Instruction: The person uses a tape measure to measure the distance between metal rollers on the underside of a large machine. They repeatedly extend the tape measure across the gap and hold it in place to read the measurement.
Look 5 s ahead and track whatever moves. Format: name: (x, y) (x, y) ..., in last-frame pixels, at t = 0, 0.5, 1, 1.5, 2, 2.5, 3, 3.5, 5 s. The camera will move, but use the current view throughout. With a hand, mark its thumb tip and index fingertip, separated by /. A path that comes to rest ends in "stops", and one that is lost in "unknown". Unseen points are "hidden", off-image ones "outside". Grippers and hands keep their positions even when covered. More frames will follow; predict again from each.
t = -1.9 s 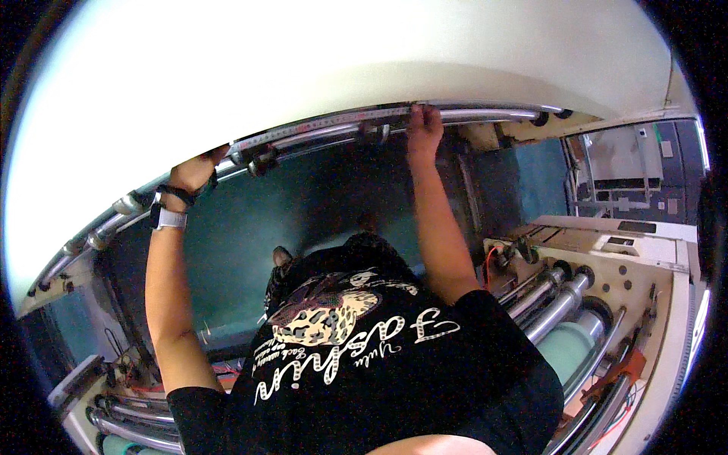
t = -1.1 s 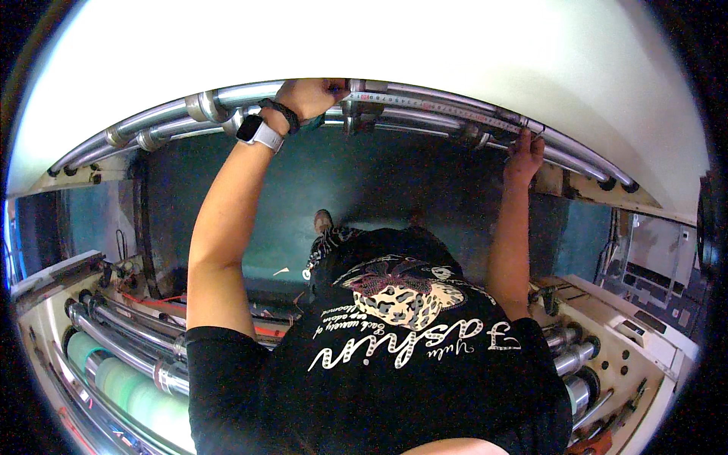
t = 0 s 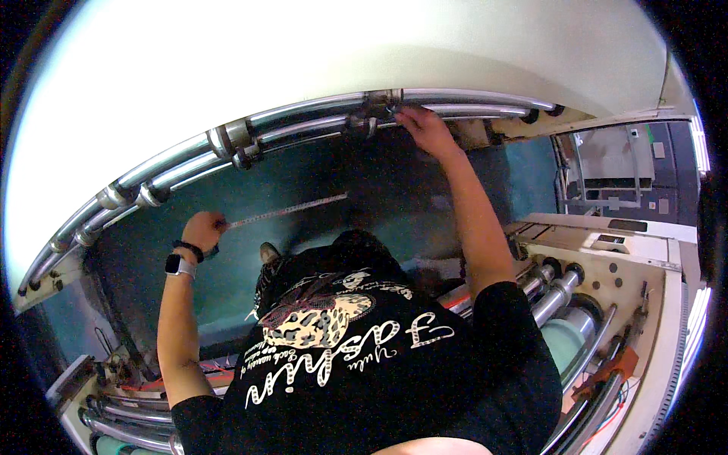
green tape measure: (216, 233) (220, 258) (228, 263) (228, 266) (204, 267) (107, 277) (99, 232) (108, 217) (112, 213)
small hex key: (394, 111) (394, 100) hidden hidden hidden hidden hidden (278, 111) (278, 108)
left hand: (223, 225)/(220, 223) (227, 245)/(225, 245) (233, 246)/(231, 246) (235, 249)/(232, 249) (210, 247)/(209, 244) (110, 253)/(109, 254) (104, 210)/(104, 208) (111, 195)/(110, 194) (112, 192)/(111, 190)
right hand: (400, 119)/(402, 115) (398, 109)/(400, 107) (397, 111)/(400, 111) (398, 117)/(392, 132) (372, 140)/(375, 150) (264, 137)/(269, 133) (252, 129)/(258, 134) (264, 120)/(269, 123) (266, 117)/(270, 117)

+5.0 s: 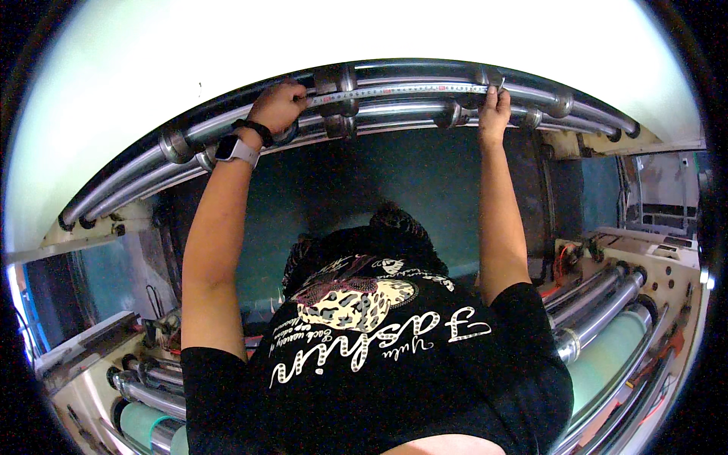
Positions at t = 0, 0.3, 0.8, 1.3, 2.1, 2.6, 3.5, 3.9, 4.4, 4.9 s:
green tape measure: (289, 129) (286, 128) (225, 187) (176, 254) (169, 268) (169, 260) (176, 263) (180, 264) (179, 254) (171, 251)
small hex key: (500, 85) (498, 84) (448, 96) (316, 143) (222, 154) (219, 153) (219, 154) (224, 153) (226, 158) (216, 162)
left hand: (310, 101)/(300, 102) (307, 101)/(301, 101) (239, 161)/(236, 160) (181, 236)/(179, 236) (174, 251)/(172, 251) (174, 243)/(173, 242) (177, 246)/(176, 245) (183, 247)/(181, 245) (182, 238)/(182, 236) (177, 236)/(177, 233)
right hand: (491, 89)/(488, 90) (489, 88)/(488, 87) (436, 101)/(437, 105) (314, 151)/(320, 151) (228, 155)/(232, 152) (226, 154)/(228, 150) (229, 156)/(233, 154) (231, 154)/(237, 154) (228, 156)/(237, 155) (212, 168)/(214, 173)

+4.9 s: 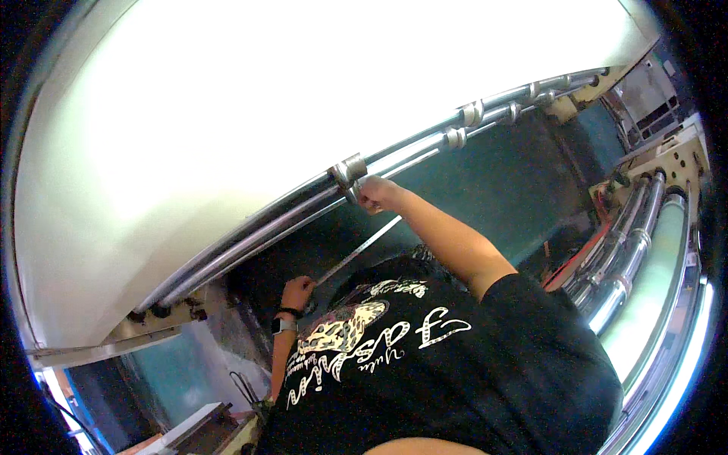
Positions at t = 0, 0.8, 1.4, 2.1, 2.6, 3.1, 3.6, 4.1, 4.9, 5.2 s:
green tape measure: (308, 303) (296, 320) (337, 278) (342, 196) (336, 203) (305, 212) (312, 212) (332, 191) (341, 184) (344, 183)
small hex key: (356, 191) (353, 178) (349, 208) (491, 107) (491, 105) stops
metal roller collar: (348, 171) (348, 171) (348, 171) hidden hidden hidden (341, 171) (349, 165) (364, 152) (368, 150)
left hand: (314, 284)/(310, 282) (302, 300)/(298, 301) (341, 256)/(337, 256) (351, 167)/(343, 171) (349, 176)/(345, 177) (319, 182)/(316, 185) (341, 187)/(320, 165) (347, 179)/(329, 152) (364, 168)/(343, 132) (366, 167)/(345, 130)
right hand: (353, 198)/(356, 203) (342, 179)/(340, 179) (346, 218)/(351, 217) (487, 104)/(485, 109) (481, 103)/(482, 105) (483, 101)/(487, 106) stops

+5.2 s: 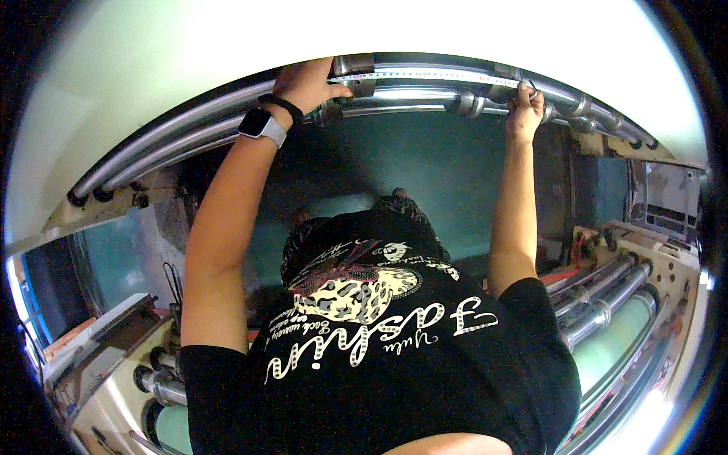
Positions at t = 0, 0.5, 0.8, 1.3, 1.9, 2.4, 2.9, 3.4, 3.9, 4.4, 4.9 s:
green tape measure: (314, 102) (315, 102) (317, 102) (318, 100) (297, 110) (297, 110) (297, 111) (329, 92) (330, 90) (330, 89) (293, 107)
left hand: (346, 92)/(338, 43) (349, 92)/(339, 44) (348, 94)/(338, 45) (350, 93)/(339, 44) (332, 80)/(326, 82) (332, 79)/(328, 81) (334, 79)/(327, 82) (353, 93)/(341, 56) (351, 95)/(342, 49) (351, 95)/(343, 50) (332, 80)/(328, 81)

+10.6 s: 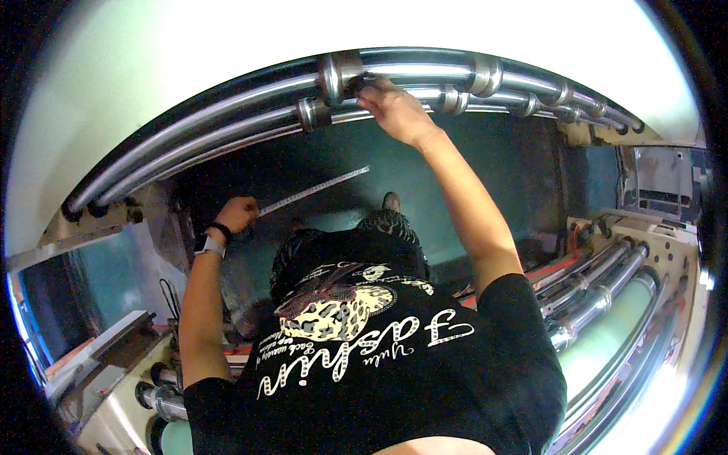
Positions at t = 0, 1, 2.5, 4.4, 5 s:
green tape measure: (246, 223) (253, 238) (260, 237) (291, 153) (294, 184)
small hex key: (365, 83) (353, 99) (374, 91) (405, 121) (319, 118)
left hand: (254, 211)/(253, 211) (263, 217)/(260, 219) (271, 217)/(267, 219) (304, 137)/(302, 137) (303, 166)/(301, 164)
right hand: (366, 102)/(366, 96) (351, 100)/(343, 112) (381, 107)/(382, 104) (401, 122)/(406, 124) (318, 122)/(315, 132)

